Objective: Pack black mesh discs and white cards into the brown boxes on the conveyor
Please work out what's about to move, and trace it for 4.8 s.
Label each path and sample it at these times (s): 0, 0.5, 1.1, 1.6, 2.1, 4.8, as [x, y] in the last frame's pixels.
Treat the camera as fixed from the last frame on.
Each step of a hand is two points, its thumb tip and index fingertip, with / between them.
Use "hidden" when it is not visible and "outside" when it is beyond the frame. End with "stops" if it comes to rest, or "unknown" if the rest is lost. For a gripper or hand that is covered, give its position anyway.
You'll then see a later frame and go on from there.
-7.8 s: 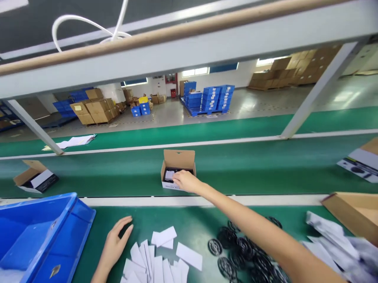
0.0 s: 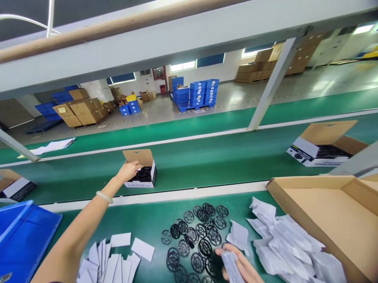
black mesh disc: [141, 171] [155, 171] hidden hidden hidden hidden
white card: [138, 168] [153, 170] [163, 174] [163, 174] hidden hidden
white wrapped pouch: hidden hidden [206, 210] [165, 167] [175, 170] hidden
left hand: [137, 169]/[143, 168] [156, 172]/[157, 166] [158, 183]/[160, 173] [104, 251]/[110, 237] [121, 239]/[130, 235] [89, 184]/[100, 179]

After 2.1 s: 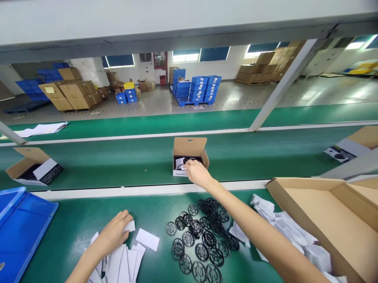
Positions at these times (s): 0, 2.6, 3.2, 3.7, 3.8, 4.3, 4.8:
white wrapped pouch: hidden hidden hidden [142, 182] [121, 173] [122, 166] [122, 166]
left hand: [125, 230]/[133, 225] [87, 172]/[98, 168] [109, 166]/[111, 164] [86, 209]/[89, 203] [84, 215]/[87, 207] [82, 214]/[87, 208] [120, 187]/[124, 179]

